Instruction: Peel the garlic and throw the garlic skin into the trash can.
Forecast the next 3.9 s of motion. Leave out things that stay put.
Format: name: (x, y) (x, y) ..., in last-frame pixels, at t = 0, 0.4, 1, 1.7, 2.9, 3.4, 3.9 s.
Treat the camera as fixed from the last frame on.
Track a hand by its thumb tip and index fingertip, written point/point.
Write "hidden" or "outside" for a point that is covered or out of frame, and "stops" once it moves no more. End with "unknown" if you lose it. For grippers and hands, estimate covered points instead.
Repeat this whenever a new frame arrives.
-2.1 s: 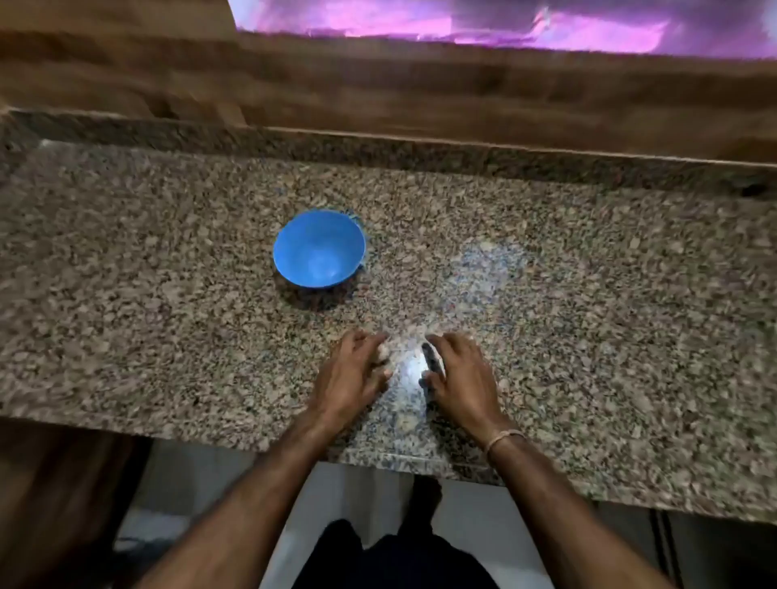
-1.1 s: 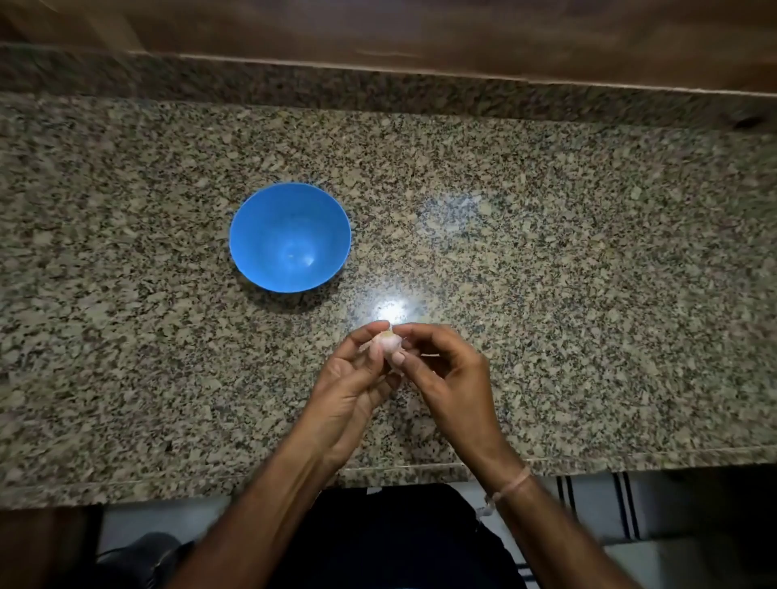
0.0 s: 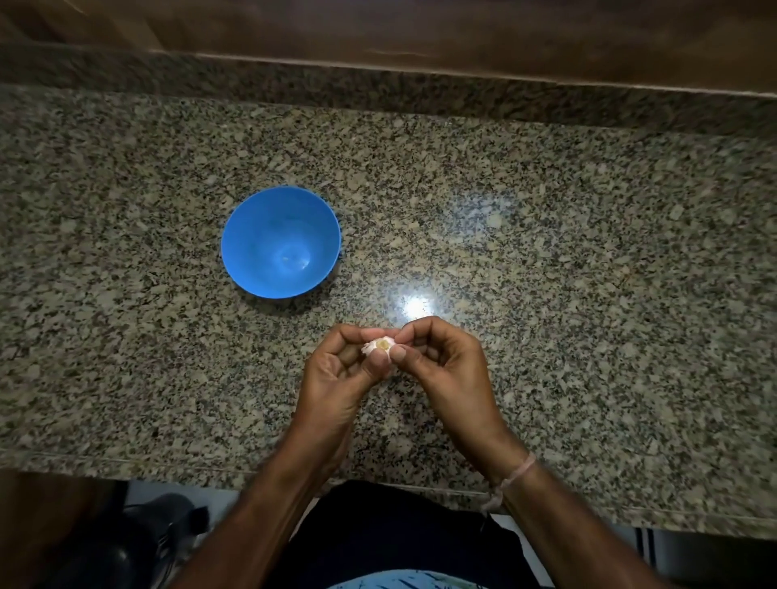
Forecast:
small garlic bulb: (381, 347) (380, 352) (363, 334) (376, 349) stops
garlic clove: hidden hidden (400, 363) (375, 386) (380, 394) (380, 394) (373, 399)
left hand: (389, 350)/(379, 336) (394, 356)/(382, 343) (373, 339)/(373, 322) (377, 390)/(377, 385) (369, 404)/(353, 361) (366, 405)/(356, 362) (368, 401)/(369, 394)
right hand: (393, 349)/(399, 343) (391, 356)/(392, 353) (402, 362)/(401, 360) (375, 393)/(374, 385) (382, 386)/(388, 390) (379, 385)/(386, 387) (376, 389)/(370, 401)

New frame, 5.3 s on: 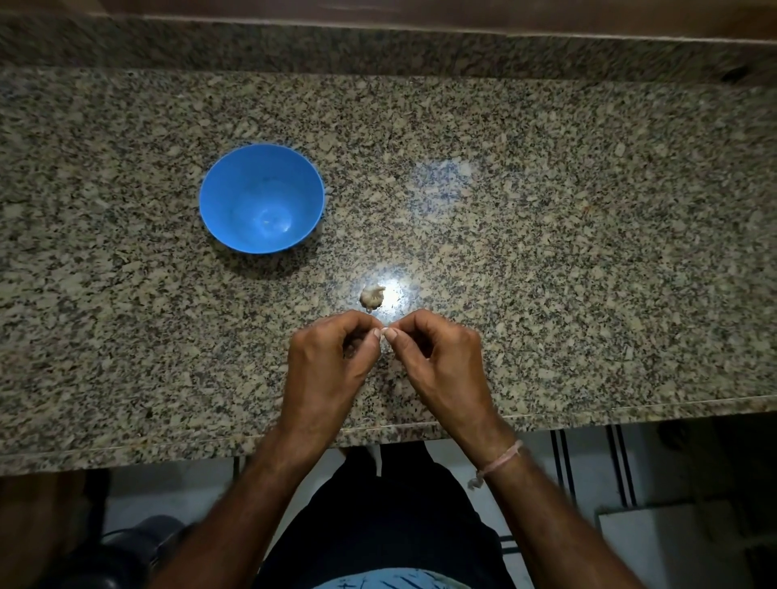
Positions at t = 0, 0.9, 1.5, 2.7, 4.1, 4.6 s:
left hand: (378, 331)/(379, 324) (388, 328)/(388, 327) (385, 328)/(391, 337) (392, 329)/(391, 333) (381, 321)/(386, 338) (379, 327)/(381, 341)
right hand: (389, 329)/(393, 335) (399, 332)/(399, 338) (400, 334)/(393, 331) (394, 329)/(398, 333) (388, 327)/(388, 341) (386, 343)/(382, 348)

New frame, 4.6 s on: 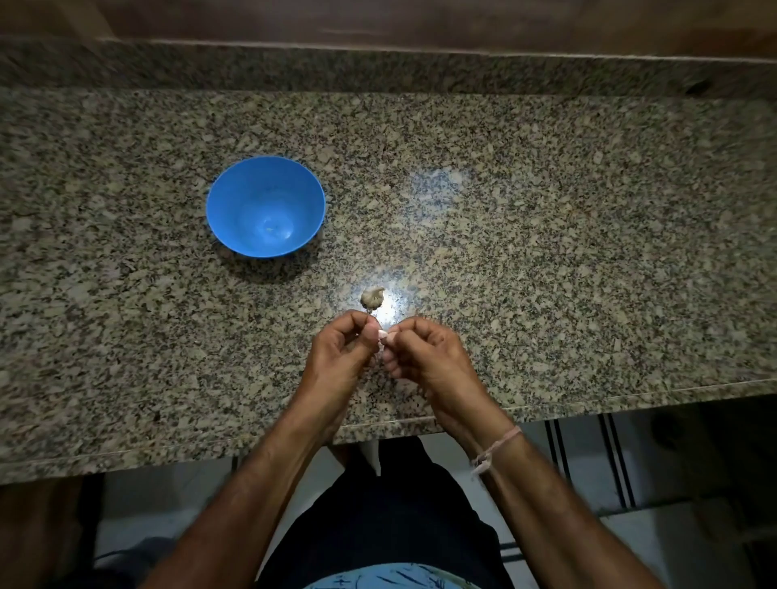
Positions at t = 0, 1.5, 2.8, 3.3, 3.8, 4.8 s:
garlic clove: (382, 334) (384, 328) (402, 323) (401, 317) hidden hidden
bits of garlic skin: hidden hidden (384, 331) (380, 333) (377, 335) (361, 343)
left hand: (382, 321)/(385, 334) (384, 330)/(380, 315) (385, 331)/(384, 319) (402, 318)/(401, 306) (357, 340)/(342, 323) (351, 341)/(363, 344)
right hand: (389, 336)/(385, 341) (407, 325)/(400, 307) (409, 320)/(404, 321) (408, 310)/(404, 324) (414, 334)/(411, 311) (392, 337)/(383, 311)

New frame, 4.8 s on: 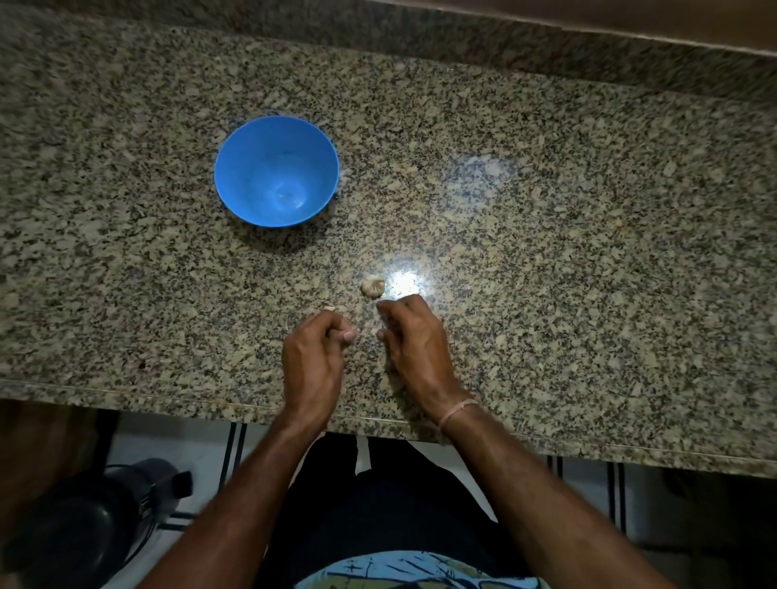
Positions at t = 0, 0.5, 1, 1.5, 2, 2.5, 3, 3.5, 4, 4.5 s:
bits of garlic skin: (350, 333) (348, 335) (338, 342) (169, 430) outside outside hidden hidden hidden hidden
left hand: (341, 328)/(351, 335) (342, 329)/(346, 336) (335, 337)/(334, 343) (171, 426)/(168, 434) outside outside outside (66, 560)/(66, 557) outside outside
right hand: (386, 332)/(381, 303) (375, 319)/(376, 317) (375, 316)/(365, 321) (195, 406)/(186, 430) outside outside outside (71, 539)/(66, 541) outside outside

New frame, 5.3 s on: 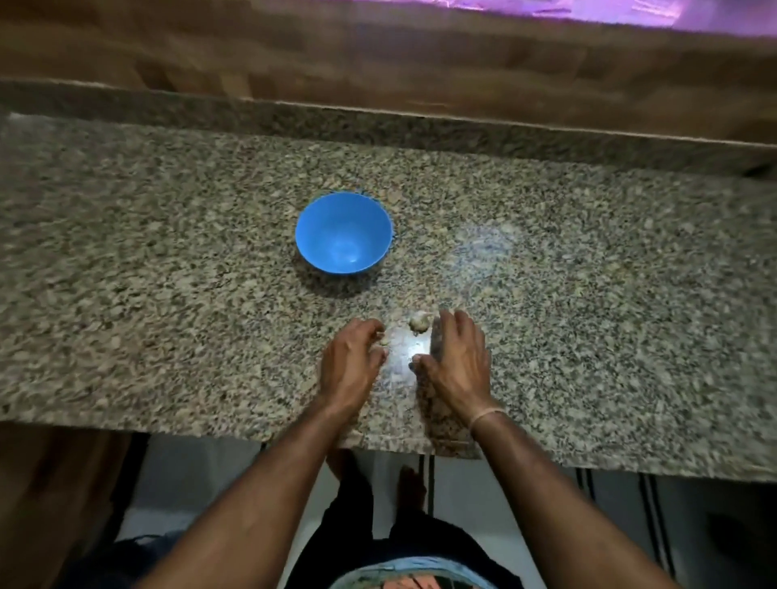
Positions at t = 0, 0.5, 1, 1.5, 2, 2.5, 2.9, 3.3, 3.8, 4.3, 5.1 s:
small garlic bulb: (419, 322) (419, 322) (419, 322) (411, 316) (435, 317) (445, 317) (442, 327) (437, 342) (426, 342) (409, 314) (409, 312)
garlic clove: hidden hidden hidden hidden hidden hidden hidden hidden hidden (442, 345) (425, 361)
left hand: (377, 352)/(380, 331) (375, 304)/(378, 306) (374, 269)/(369, 256) (417, 313)/(415, 302) (434, 313)/(433, 301) (445, 314)/(438, 303) (448, 325)/(441, 313) (448, 341)/(440, 333) (434, 342)/(429, 335) (414, 313)/(417, 304) (405, 366)/(392, 343)
right hand: (417, 356)/(442, 312) (409, 350)/(447, 302) (411, 350)/(447, 306) (435, 333)/(442, 304) (447, 318)/(445, 303) (457, 317)/(455, 304) (456, 326)/(459, 316) (449, 338)/(449, 335) (440, 339)/(439, 339) (441, 344)/(448, 344) (425, 359)/(432, 359)

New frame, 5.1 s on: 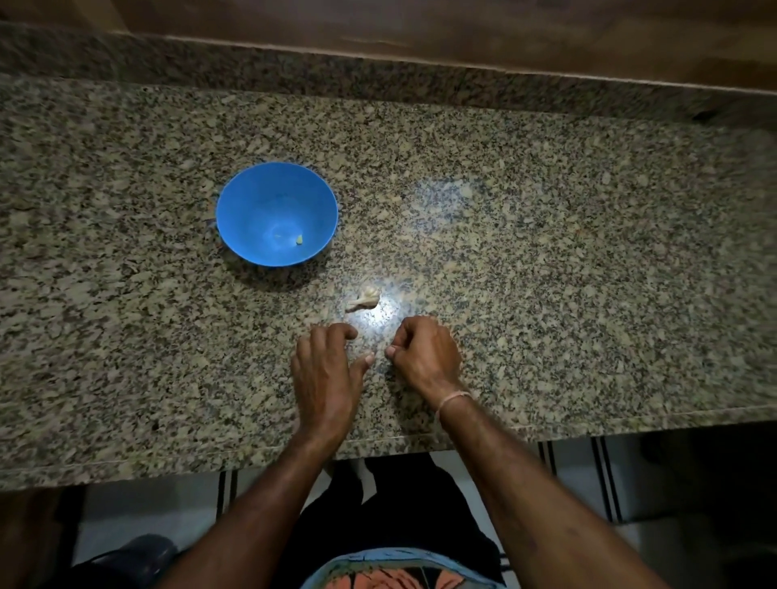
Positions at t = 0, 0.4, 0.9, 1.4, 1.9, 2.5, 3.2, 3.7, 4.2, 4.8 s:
garlic clove: (390, 352) (388, 349) (383, 341) (387, 345) (392, 339) (394, 333) (390, 333) (391, 332) (403, 326) (394, 329)
left hand: (369, 360)/(352, 338) (372, 354)/(369, 340) (378, 338)/(381, 333) (381, 343)/(378, 342) (381, 339)/(381, 344) (379, 334)/(380, 342) (389, 328)/(389, 330) (384, 331)/(383, 331) (383, 327)/(382, 330) (388, 325)/(391, 325)
right hand: (390, 349)/(397, 351) (390, 345)/(399, 351) (392, 346)/(388, 340) (394, 339)/(392, 341) (397, 335)/(390, 341) (397, 339)/(395, 331) (393, 336)/(389, 320) (395, 334)/(393, 325) (408, 329)/(403, 321) (396, 332)/(399, 324)

